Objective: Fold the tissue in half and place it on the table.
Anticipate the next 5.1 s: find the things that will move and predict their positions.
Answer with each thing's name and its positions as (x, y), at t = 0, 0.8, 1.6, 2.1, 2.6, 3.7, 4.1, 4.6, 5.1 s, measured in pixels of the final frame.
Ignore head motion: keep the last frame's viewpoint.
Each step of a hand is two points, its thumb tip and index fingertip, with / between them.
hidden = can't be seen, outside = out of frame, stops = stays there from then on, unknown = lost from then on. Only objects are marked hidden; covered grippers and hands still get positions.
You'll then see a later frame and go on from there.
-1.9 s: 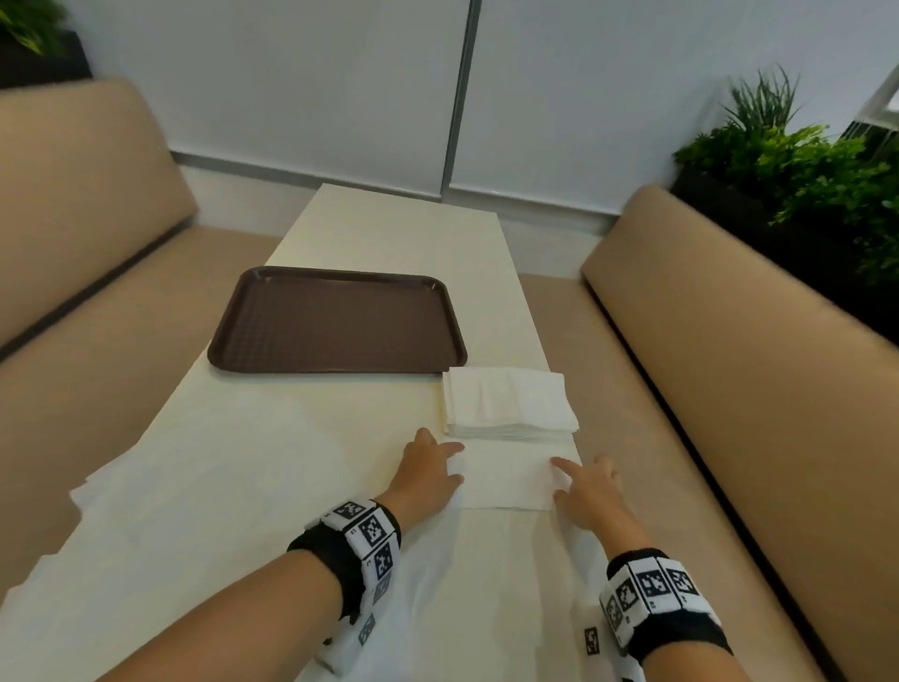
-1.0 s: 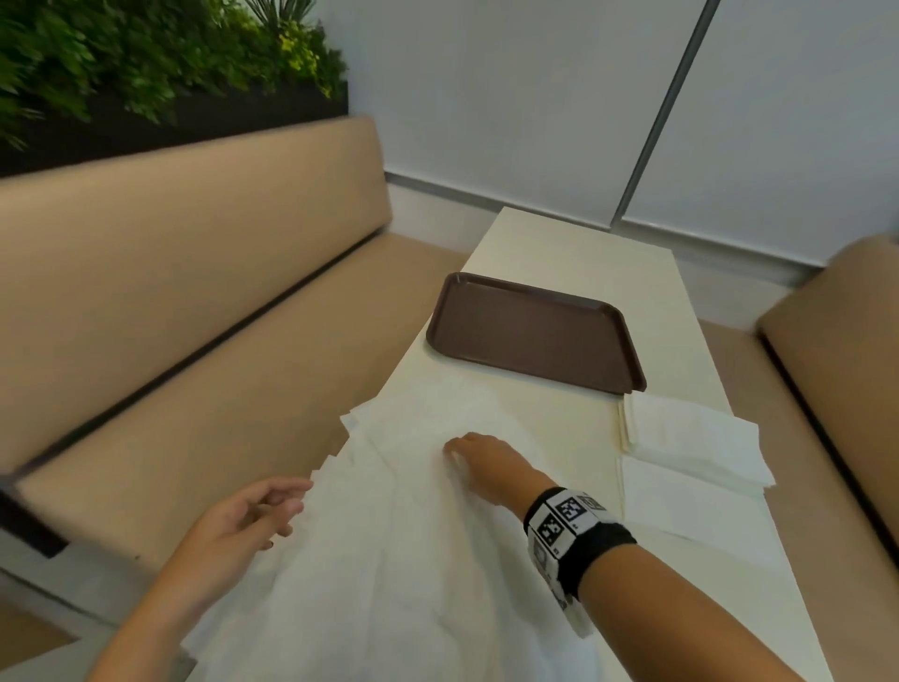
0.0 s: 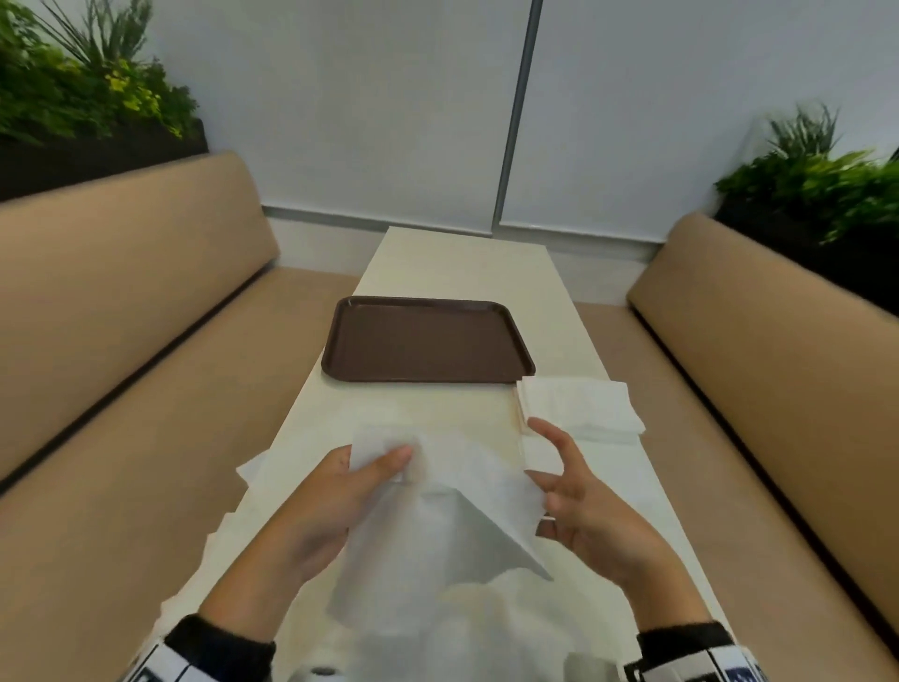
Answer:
white paper tissue: (438, 520) (487, 522) (536, 516) (603, 453) (586, 466) (574, 471) stops
white paper tissue: hidden hidden hidden hidden hidden hidden (346, 549) (353, 461) (482, 490)
left hand: (423, 447)/(431, 461) (429, 522)/(412, 442) (456, 484)/(454, 490) (546, 445)/(556, 428) (541, 462)/(541, 442) (159, 597)/(176, 571) (148, 599)/(171, 568) (272, 541)/(253, 464) (426, 470)/(431, 453)
right hand: (531, 506)/(522, 423) (579, 497)/(559, 441) (615, 496)/(615, 499) (651, 462)/(644, 441) (636, 480)/(622, 464) (394, 633)/(343, 510) (369, 602)/(351, 568) (411, 421)/(420, 439) (557, 468)/(542, 423)

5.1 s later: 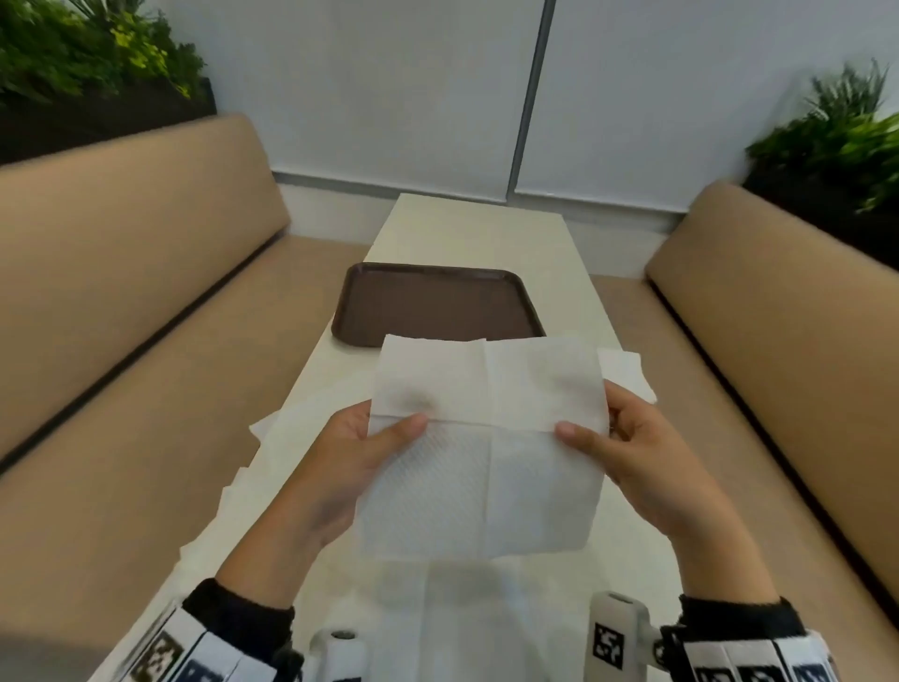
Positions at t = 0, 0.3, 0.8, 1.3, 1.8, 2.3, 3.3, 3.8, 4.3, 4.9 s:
white paper tissue: (487, 443) (505, 465) (512, 463) (561, 518) (602, 422) (596, 436) (604, 436) stops
white paper tissue: hidden hidden hidden hidden hidden hidden hidden (299, 514) (313, 463) (443, 391)
left hand: (432, 425)/(438, 410) (440, 417)/(404, 349) (451, 424)/(447, 420) (508, 448)/(503, 438) (553, 416)/(559, 398) (547, 431)/(546, 413) (204, 542)/(212, 530) (298, 498)/(274, 480) (344, 412)/(338, 421) (383, 435)/(403, 380)
right hand: (564, 425)/(551, 384) (585, 475)/(624, 363) (602, 450)/(596, 438) (630, 488)/(640, 482) (651, 428)/(645, 419) (651, 446)/(636, 431) (365, 545)/(340, 462) (358, 506)/(379, 422) (415, 440)/(457, 349) (508, 388)/(495, 368)

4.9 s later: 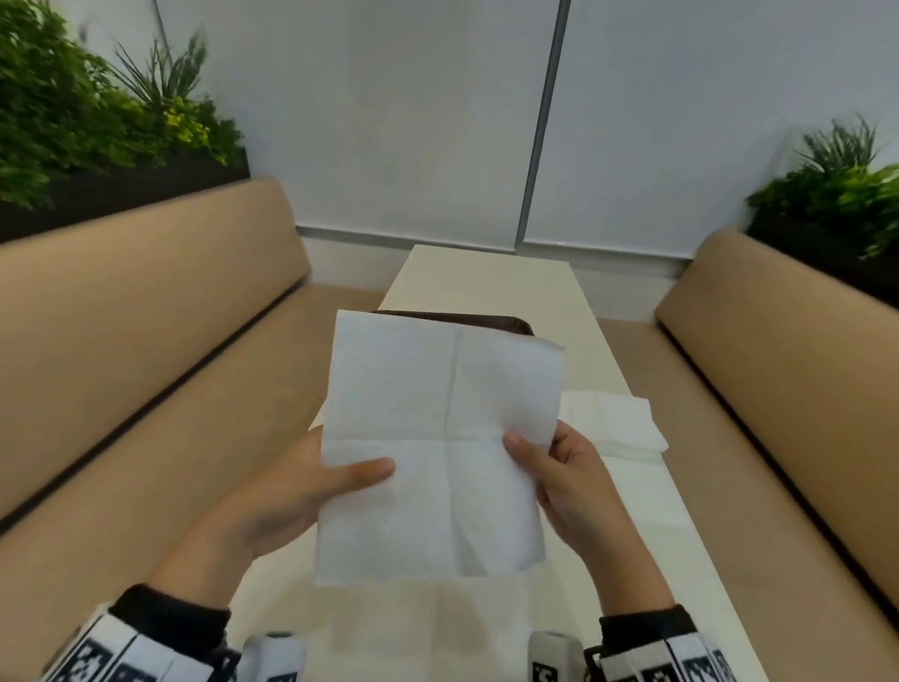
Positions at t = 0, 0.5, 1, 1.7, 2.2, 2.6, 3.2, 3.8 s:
white paper tissue: (441, 443) (494, 487) (552, 488) (621, 462) (614, 465) (581, 467) stops
white paper tissue: hidden hidden hidden hidden hidden hidden (376, 533) (387, 407)
left hand: (388, 483)/(410, 428) (398, 439)/(407, 414) (471, 478)/(462, 484) (557, 469)/(562, 453) (560, 471)/(557, 457) (325, 525)/(339, 518) (211, 598)/(227, 582) (327, 516)/(272, 433)
right hand: (510, 437)/(498, 417) (574, 477)/(572, 483) (602, 545)/(603, 528) (657, 494)/(651, 471) (661, 495)/(649, 466) (497, 480)/(494, 457) (423, 501)/(394, 484) (448, 386)/(426, 380)

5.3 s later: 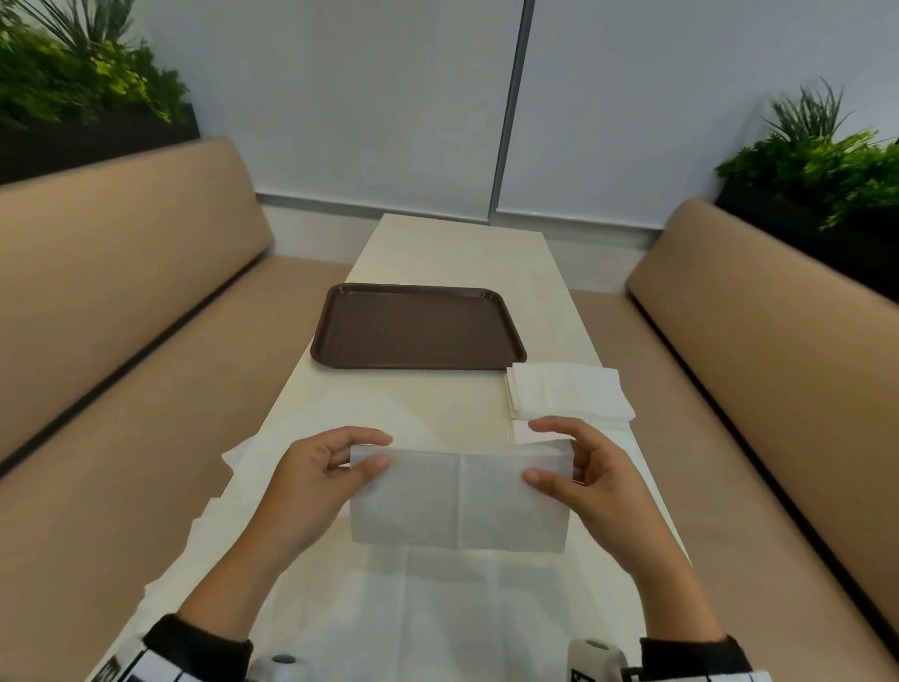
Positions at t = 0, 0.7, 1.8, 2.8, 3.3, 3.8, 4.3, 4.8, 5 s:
white paper tissue: (461, 498) (567, 469) (563, 453) stops
white paper tissue: hidden hidden hidden (278, 579) (286, 586) (393, 504) (453, 462) (484, 494) (463, 524)
left hand: (385, 456)/(395, 442) (491, 442)/(513, 442) (458, 458)/(464, 454) (149, 617)/(168, 590) (176, 590)/(192, 564) (390, 476)/(395, 477) (401, 429)/(425, 404) (468, 465)/(483, 457) (454, 505)/(490, 493)
right hand: (525, 471)/(532, 429) (635, 450)/(636, 456) (570, 437)/(574, 404) (359, 528)/(340, 479) (368, 569)/(354, 530) (472, 456)/(466, 418) (529, 450)/(521, 411) (589, 423)/(544, 403) (532, 494)/(543, 410)

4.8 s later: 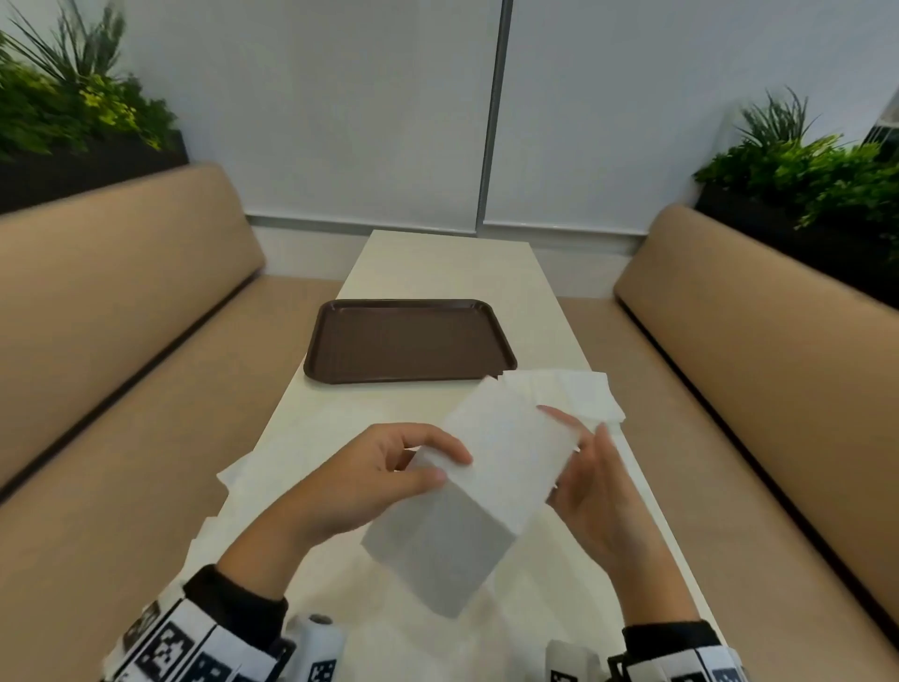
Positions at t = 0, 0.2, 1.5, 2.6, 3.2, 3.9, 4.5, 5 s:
white paper tissue: (471, 495) (452, 526) (566, 439) (528, 452) stops
white paper tissue: hidden hidden hidden (364, 540) (350, 525) (507, 482) (459, 477) (451, 507)
left hand: (457, 470)/(470, 461) (445, 509)/(479, 496) (511, 448)/(519, 438) (190, 615)/(211, 595) (190, 614)/(206, 600) (405, 441)/(432, 408) (402, 415)/(410, 394) (401, 473)/(394, 424)
right hand: (570, 423)/(530, 407) (520, 495)/(529, 414) (605, 466)/(609, 438) (421, 549)/(441, 494) (411, 481)/(411, 484) (512, 321)/(508, 328) (554, 466)/(563, 383) (543, 467)/(536, 436)

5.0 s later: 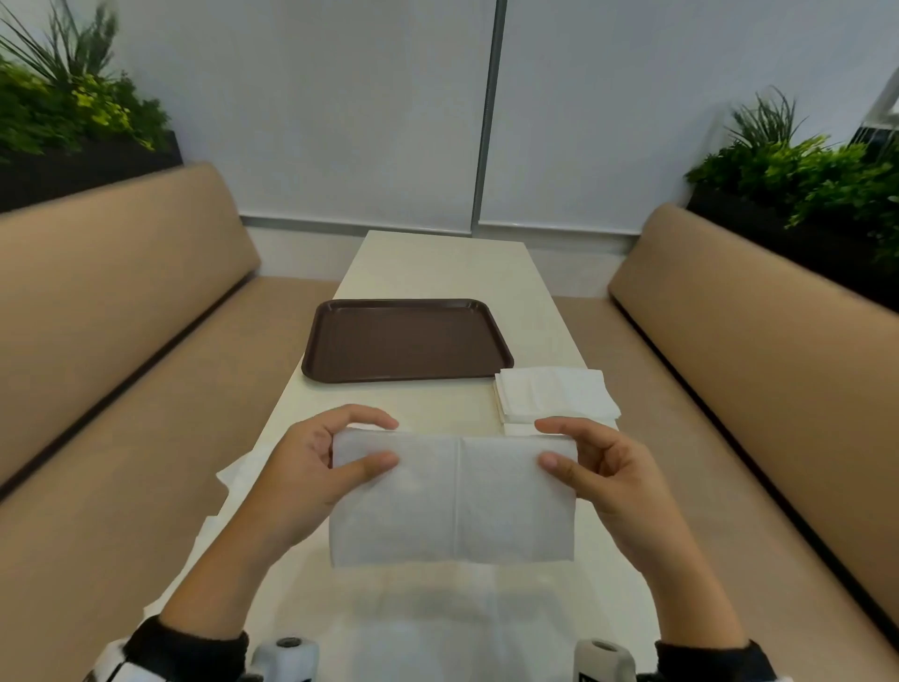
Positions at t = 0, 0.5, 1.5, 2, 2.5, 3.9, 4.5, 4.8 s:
white paper tissue: (455, 499) (471, 488) (571, 448) stops
white paper tissue: hidden hidden hidden hidden (299, 594) (271, 592) (418, 447) (394, 451)
left hand: (406, 466)/(397, 420) (411, 458)/(405, 460) (529, 448)/(530, 432) (496, 470)/(498, 456) (138, 667)/(159, 642) outside/(66, 675) (331, 432)/(361, 412) (361, 408)/(409, 401)
right hand: (545, 459)/(536, 429) (547, 466)/(553, 468) (619, 452)/(609, 434) (583, 446)/(581, 417) (304, 577)/(317, 510) (316, 526)/(290, 517) (470, 379)/(493, 309) (392, 439)/(390, 345)

